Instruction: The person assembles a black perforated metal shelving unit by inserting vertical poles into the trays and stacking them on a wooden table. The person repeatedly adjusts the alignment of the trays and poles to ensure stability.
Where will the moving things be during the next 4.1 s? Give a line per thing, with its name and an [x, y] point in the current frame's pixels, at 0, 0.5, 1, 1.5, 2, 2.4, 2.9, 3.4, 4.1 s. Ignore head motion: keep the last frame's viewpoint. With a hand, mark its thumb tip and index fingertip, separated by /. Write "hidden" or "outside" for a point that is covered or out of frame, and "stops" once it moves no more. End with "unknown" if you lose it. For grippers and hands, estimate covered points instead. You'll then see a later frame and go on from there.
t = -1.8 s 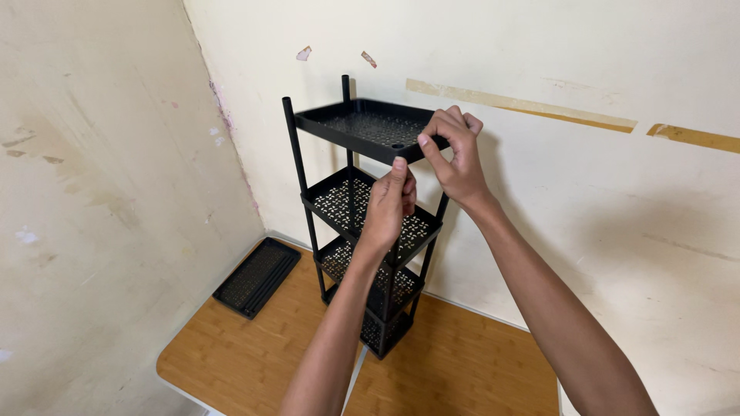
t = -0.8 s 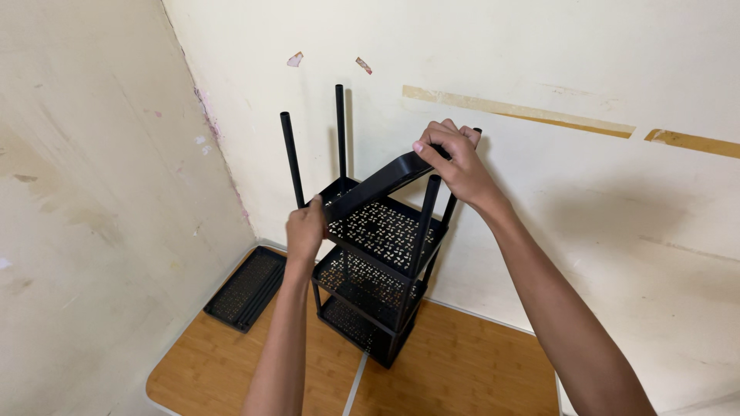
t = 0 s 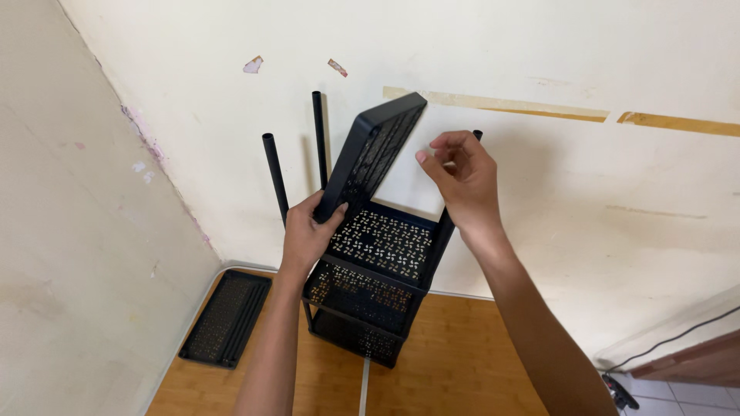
black perforated tray: [370, 156] [370, 164] [377, 164] [392, 120] [388, 125] [251, 178] [154, 197] [196, 258] [247, 316]
left hand: [346, 206]/[341, 200] [340, 206]/[340, 195] [350, 209]/[351, 199] [389, 198]/[385, 158] [302, 173]/[319, 126] [149, 234]/[124, 173] [53, 228]/[42, 201] [122, 268]/[122, 249] [195, 312]/[198, 299]
right hand: [419, 153]/[431, 150] [438, 147]/[449, 156] [445, 144]/[453, 143] [378, 149]/[411, 106] [446, 107]/[435, 78] [309, 148]/[295, 128] [203, 207]/[205, 163] [210, 259]/[232, 235] [263, 317]/[268, 307]

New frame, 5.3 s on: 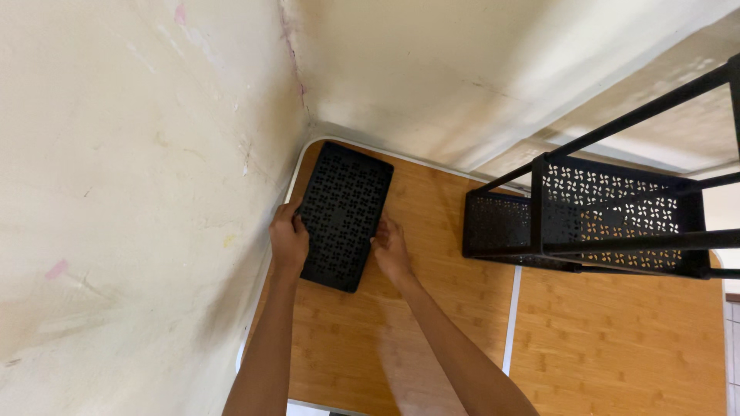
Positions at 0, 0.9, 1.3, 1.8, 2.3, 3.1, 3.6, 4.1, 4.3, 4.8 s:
black tiered shelving rack: [624, 220] [624, 220] [624, 220] [624, 220] [646, 197] [596, 167] [585, 163] [577, 161] [583, 161] [582, 157]
left hand: [296, 218]/[299, 198] [292, 213]/[304, 180] [358, 166]/[398, 113] outside outside outside outside outside outside outside
right hand: [374, 240]/[380, 209] [382, 226]/[389, 192] [454, 197]/[475, 144] outside outside outside outside outside outside outside

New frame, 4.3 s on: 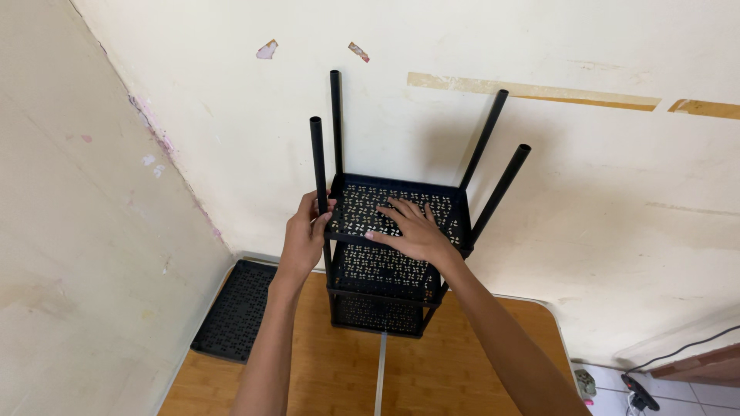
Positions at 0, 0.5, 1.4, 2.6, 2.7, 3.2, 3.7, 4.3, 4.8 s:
black tiered shelving rack: [393, 238] [390, 236] [391, 234] [390, 234] [390, 234] [400, 236] [442, 253] [481, 263] [472, 259]
left hand: [327, 210]/[328, 192] [326, 212]/[322, 197] [325, 217]/[326, 197] [322, 219]/[320, 202] [323, 218]/[316, 205] [334, 226]/[338, 211] [382, 239]/[384, 222] [438, 245]/[442, 228] [456, 241]/[457, 223]
right hand: [368, 239]/[381, 209] [368, 248]/[378, 207] [369, 253]/[379, 208] [364, 251]/[376, 209] [366, 253]/[376, 209] [410, 251]/[382, 215] [450, 265]/[427, 228] [503, 279]/[497, 235] [502, 264]/[505, 232]

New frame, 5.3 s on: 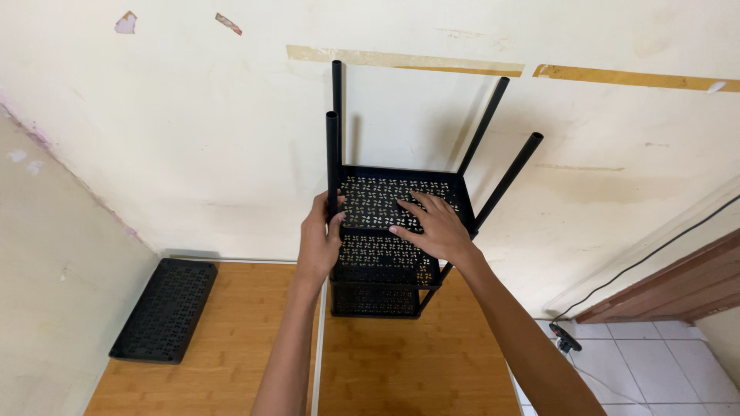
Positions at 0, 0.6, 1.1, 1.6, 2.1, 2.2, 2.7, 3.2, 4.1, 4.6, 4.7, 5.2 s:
left hand: [339, 209]/[338, 192] [334, 210]/[335, 195] [332, 212]/[331, 199] [335, 215]/[327, 207] [334, 213]/[326, 202] [332, 216]/[328, 199] [330, 220]/[327, 197] [330, 218]/[327, 202] [334, 219]/[325, 208] [334, 219]/[326, 203] [334, 220]/[327, 199] [328, 220]/[325, 200]

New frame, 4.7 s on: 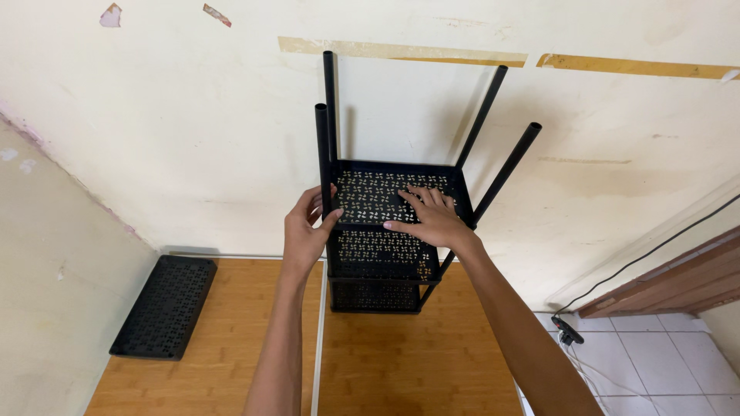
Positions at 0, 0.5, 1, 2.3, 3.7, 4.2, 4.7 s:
black tiered shelving rack: [391, 223] [391, 224] [391, 223] [389, 225] [385, 220] [376, 218] [375, 217]
left hand: [338, 209]/[331, 188] [333, 209]/[329, 189] [335, 206]/[326, 192] [331, 207]/[326, 195] [324, 207]/[322, 186] [309, 203]/[304, 187] [303, 202]/[296, 187]
right hand: [387, 229]/[402, 193] [386, 230]/[402, 194] [385, 230]/[401, 194] [383, 231]/[398, 194] [472, 179]/[459, 192] [434, 196]/[427, 186] [431, 207]/[441, 197]

